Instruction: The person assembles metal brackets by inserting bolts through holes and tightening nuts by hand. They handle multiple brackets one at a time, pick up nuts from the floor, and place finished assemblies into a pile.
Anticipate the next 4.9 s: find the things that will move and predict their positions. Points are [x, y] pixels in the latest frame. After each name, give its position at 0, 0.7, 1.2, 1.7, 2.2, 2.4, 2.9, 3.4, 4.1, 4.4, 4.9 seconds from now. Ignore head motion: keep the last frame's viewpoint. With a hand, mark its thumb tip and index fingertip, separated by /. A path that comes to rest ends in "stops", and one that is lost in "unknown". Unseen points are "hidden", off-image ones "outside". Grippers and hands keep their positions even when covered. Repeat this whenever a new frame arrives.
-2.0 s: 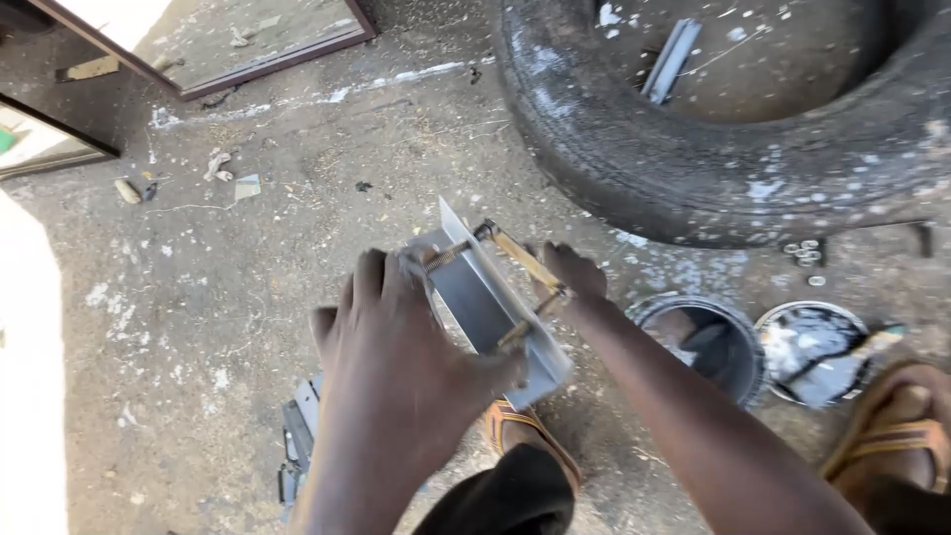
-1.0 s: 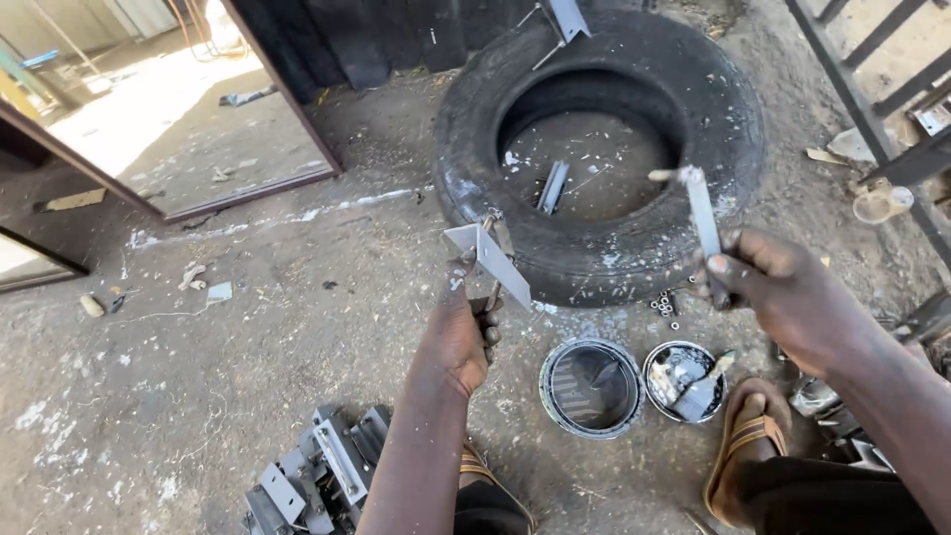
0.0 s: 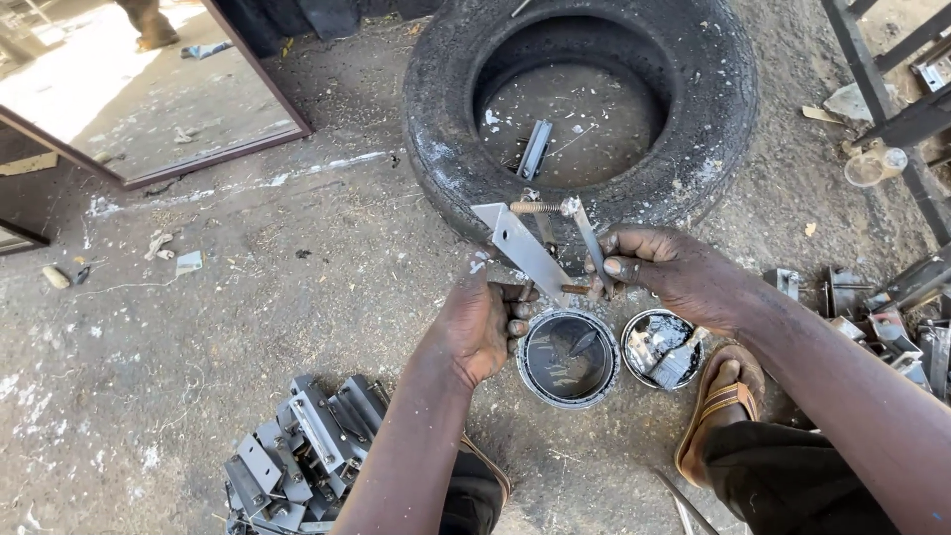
gray metal angle bracket with bolts: [523, 250] [523, 256] [517, 239] [526, 249] [527, 251] [530, 256] [534, 256] [539, 251] [535, 249] [533, 251] [543, 246]
flat metal bar with two rusty bolts: [590, 245] [590, 245] [581, 234] [577, 259] [580, 259] [583, 251] [593, 255] [584, 263] [572, 267] [570, 269] [580, 264]
left hand: [488, 237]/[536, 289] [471, 234]/[539, 279] [505, 228]/[535, 246] [497, 251]/[554, 300] [475, 227]/[542, 283] [483, 214]/[551, 281] [486, 242]/[542, 299] [502, 243]/[545, 292] [497, 241]/[546, 291] [496, 238]/[543, 287] [513, 236]/[552, 287]
right hand: [600, 265]/[586, 272] [604, 267]/[578, 266] [612, 266]/[597, 244] [594, 274]/[561, 256] [588, 264]/[566, 268] [593, 243]/[569, 264] [601, 238]/[570, 254] [593, 243]/[585, 275] [554, 244]/[545, 278] [547, 245]/[541, 286] [568, 236]/[553, 257]

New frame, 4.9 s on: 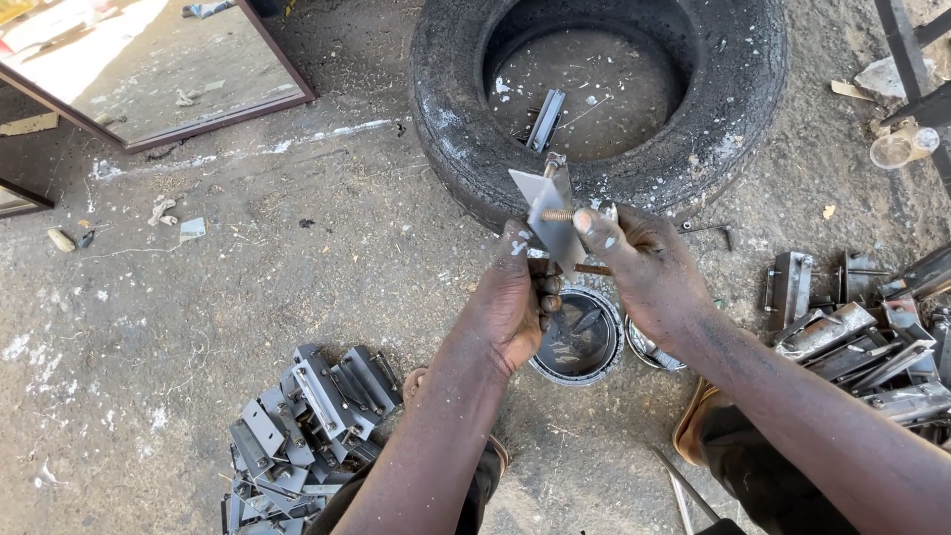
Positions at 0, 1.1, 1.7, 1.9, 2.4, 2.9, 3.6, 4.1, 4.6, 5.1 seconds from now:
gray metal angle bracket with bolts: [550, 217] [546, 210] [542, 210] [532, 211] [523, 216] [538, 219] [602, 250] [585, 252] [577, 237] [556, 233]
flat metal bar with two rusty bolts: [588, 238] [606, 175] [595, 174] [582, 165] [567, 160] [589, 178] [623, 187] [654, 206] [626, 213] [602, 213]
left hand: [519, 206]/[557, 261] [529, 208]/[557, 259] [537, 206]/[558, 263] [515, 202]/[552, 260] [492, 202]/[555, 260] [533, 206]/[573, 250] [614, 257]/[598, 252] [629, 278]/[519, 242] [600, 278]/[538, 239] [581, 276]/[485, 213]
right hand: [577, 207]/[561, 229] [592, 268]/[624, 165] [579, 258]/[608, 175] [601, 273]/[605, 161] [594, 266]/[602, 173] [600, 263]/[607, 195] [675, 206]/[644, 183] [635, 279]/[638, 170] [647, 243]/[616, 183] [634, 261]/[616, 166]

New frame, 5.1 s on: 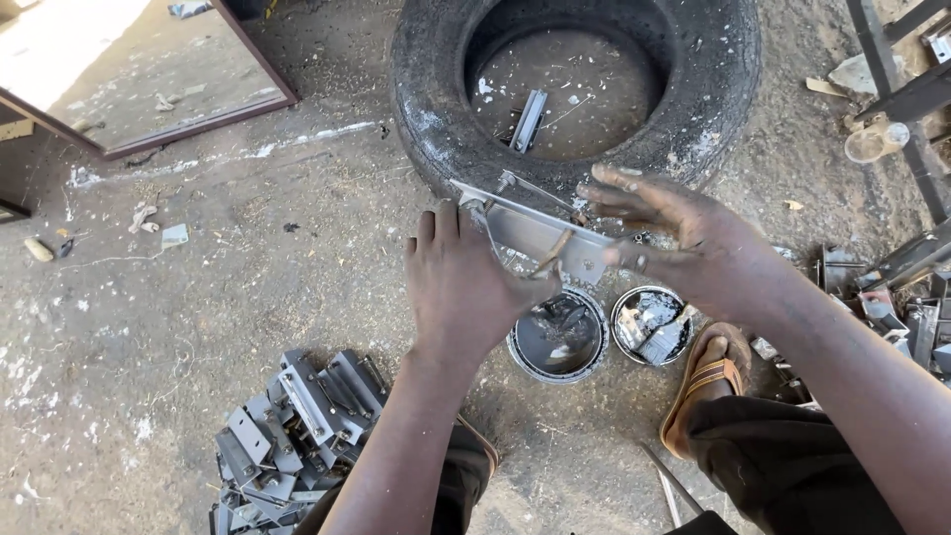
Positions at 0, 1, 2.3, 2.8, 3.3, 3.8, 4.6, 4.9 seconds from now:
gray metal angle bracket with bolts: [538, 233] [631, 276] [625, 247] [620, 280] [497, 265] [515, 270] [553, 306] [520, 299]
flat metal bar with two rusty bolts: [582, 213] [677, 283] [635, 290] [651, 275] [560, 251] [565, 255] [573, 263] [640, 226]
left hand: [563, 275]/[468, 215] [614, 344]/[606, 244] [581, 307]/[571, 210] [616, 334]/[568, 254] [504, 280]/[439, 263] [536, 273]/[478, 282] [495, 312]/[501, 313] [488, 315]/[498, 310]
right hand: [612, 260]/[593, 166] [632, 243]/[587, 172] [596, 213]/[603, 194] [613, 211]/[605, 204] [581, 264]/[581, 242] [546, 275]/[549, 273] [580, 279]/[572, 263] [628, 239]/[629, 225]

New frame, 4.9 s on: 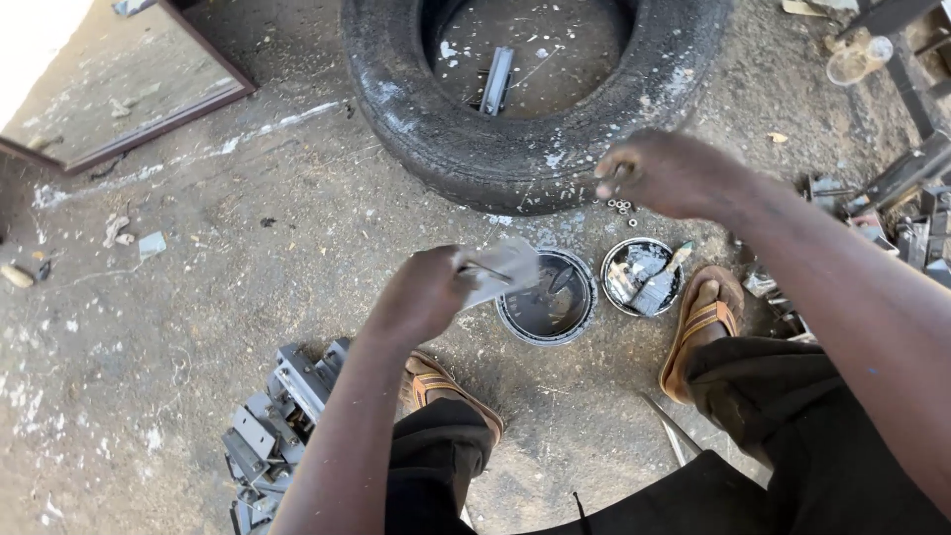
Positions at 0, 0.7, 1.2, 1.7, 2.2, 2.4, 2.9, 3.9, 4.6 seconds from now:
gray metal angle bracket with bolts: [499, 269] [435, 187] [425, 176] [448, 187] [452, 190] [457, 199] [473, 175] [441, 243] [433, 251]
flat metal bar with one rusty and one gray bolt: hidden hidden [550, 280] [543, 312] [577, 239] [570, 279] [627, 217] [548, 163] [530, 183]
left hand: [467, 289]/[479, 283] [414, 215]/[411, 205] [402, 210]/[409, 194] [421, 217]/[423, 202] [418, 204]/[425, 211] [430, 208]/[440, 200] [438, 180]/[451, 180] [410, 215]/[404, 200] [401, 230]/[407, 204]
right hand: [604, 193]/[605, 179] [533, 288]/[535, 283] [565, 278]/[568, 284] [550, 324]/[548, 321] [590, 244]/[590, 250] [572, 260]/[573, 255] [629, 210]/[623, 221] [548, 173]/[547, 182] [538, 190]/[530, 191]

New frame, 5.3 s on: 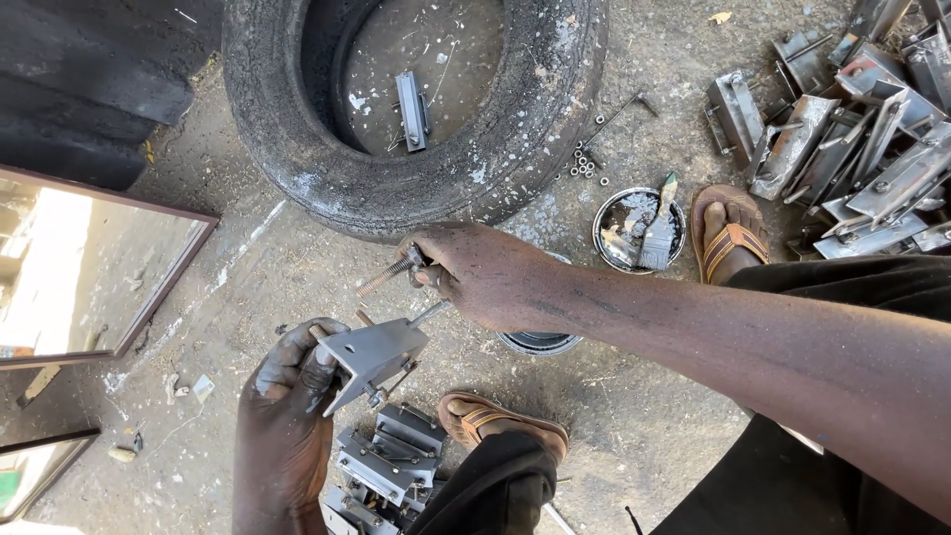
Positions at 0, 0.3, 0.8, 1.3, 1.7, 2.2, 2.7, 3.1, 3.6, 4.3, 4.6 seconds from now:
gray metal angle bracket with bolts: [373, 360] [373, 356] [378, 345] [374, 342] [369, 345] [375, 349] [388, 365] [396, 343] [414, 326] [356, 333] [369, 322]
flat metal bar with one rusty and one gray bolt: [416, 265] [415, 275] [407, 291] [405, 295] [410, 299] [412, 305] [386, 331] [404, 297] [397, 302] [353, 283] [356, 283]
left hand: [330, 351]/[334, 327] [330, 346]/[340, 331] [329, 339]/[327, 316] [327, 338]/[328, 320] [329, 333]/[338, 325] [335, 334]/[345, 329] [363, 336]/[371, 326] [351, 340]/[357, 331] [397, 335]/[373, 320] [308, 335]/[302, 332] [329, 339]/[311, 341]
right hand: [422, 272]/[426, 277] [420, 280]/[394, 273] [418, 299]/[395, 292] [419, 303]/[399, 291] [373, 307]/[425, 315] [378, 312]/[428, 314] [371, 326]/[423, 319] [392, 299]/[374, 270] [389, 295]/[400, 262] [415, 376]/[380, 255] [410, 390]/[378, 273]

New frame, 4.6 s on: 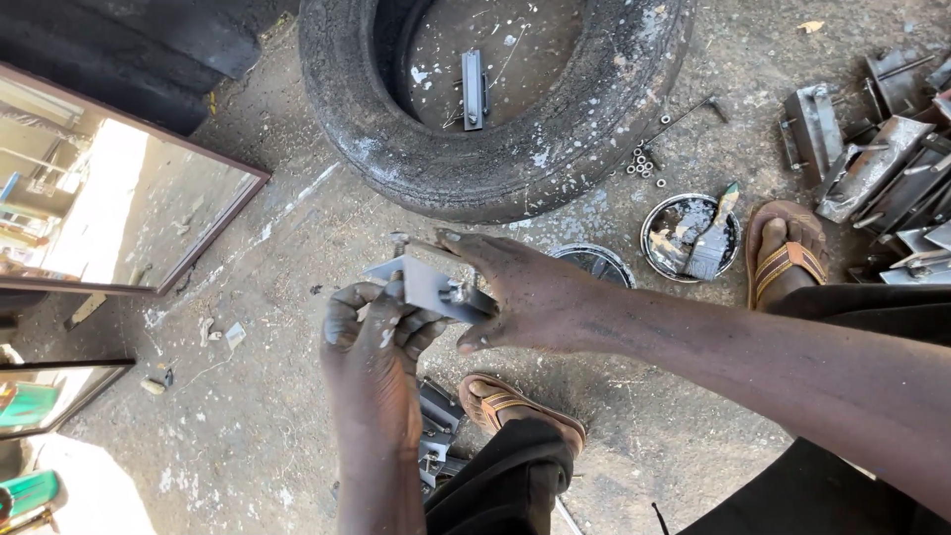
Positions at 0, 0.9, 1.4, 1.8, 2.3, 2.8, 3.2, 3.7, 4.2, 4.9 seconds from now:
gray metal angle bracket with bolts: [434, 285] [459, 283] [467, 243] [488, 184] [477, 195] [474, 185] [478, 243] [460, 330] [452, 304] [482, 261]
flat metal bar with one rusty and one gray bolt: [423, 247] [442, 228] [457, 168] [498, 100] [486, 103] [493, 84] [460, 201] [431, 306] [434, 278] [445, 243]
left hand: [396, 296]/[380, 295] [390, 294]/[392, 289] [389, 300]/[406, 282] [402, 296]/[413, 262] [391, 296]/[415, 254] [380, 289]/[400, 243] [352, 292]/[338, 239] [410, 301]/[414, 266] [389, 288]/[385, 249] [420, 256]/[444, 261]
right hand: [463, 358]/[444, 240] [467, 329]/[466, 278] [485, 279]/[473, 267] [513, 211]/[483, 188] [501, 237]/[463, 197] [487, 221]/[467, 204] [507, 310]/[497, 243] [486, 380]/[455, 323] [479, 352]/[468, 306] [466, 325]/[481, 260]

